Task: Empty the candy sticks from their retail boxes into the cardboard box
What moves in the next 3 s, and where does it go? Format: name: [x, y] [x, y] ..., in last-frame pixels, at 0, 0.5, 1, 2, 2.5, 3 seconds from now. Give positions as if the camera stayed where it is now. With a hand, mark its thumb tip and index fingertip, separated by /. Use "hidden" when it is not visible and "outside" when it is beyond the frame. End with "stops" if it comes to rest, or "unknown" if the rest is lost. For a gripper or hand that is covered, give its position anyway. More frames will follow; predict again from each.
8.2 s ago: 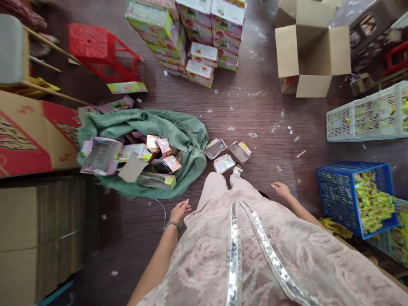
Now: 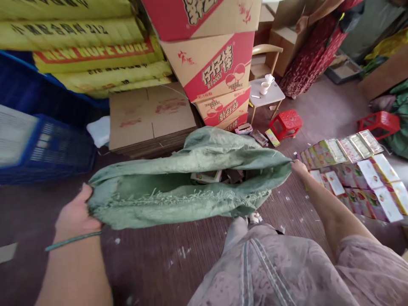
green woven sack: [191, 183] [178, 193] [193, 154] [242, 153] stops
purple passion fruit candy box: [244, 129] [244, 129] [242, 129] [240, 128] [240, 127] [252, 134]
yellow-green and pink candy box: [272, 138] [272, 138] [272, 138] [266, 135] [269, 132] [262, 132]
right hand: [289, 163]/[290, 162] [218, 164]/[220, 163] [236, 106]/[236, 107] [264, 141]/[270, 135] [269, 137]/[271, 135] [263, 137]/[264, 134]

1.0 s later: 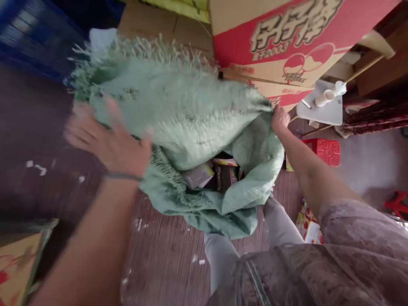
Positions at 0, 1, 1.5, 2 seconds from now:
green woven sack: [191, 140] [250, 161] stops
purple passion fruit candy box: [264, 133] [262, 130] [262, 129] [271, 143]
yellow-green and pink candy box: [289, 164] [285, 152] [290, 151] [283, 146]
left hand: [158, 137]/[106, 112] [262, 139]/[261, 127] [266, 133]/[263, 129] [276, 148]/[273, 147]
right hand: [276, 108]/[274, 108] [280, 158]/[290, 154] [287, 156]/[291, 155] [281, 152]/[283, 149]

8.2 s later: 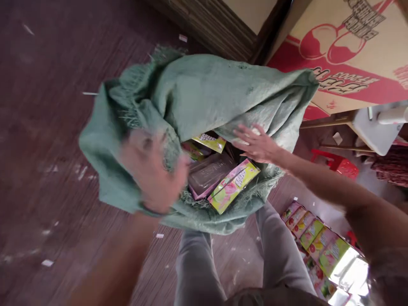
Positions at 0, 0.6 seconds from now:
right hand: [244, 146]/[237, 134] [246, 163]/[238, 154]

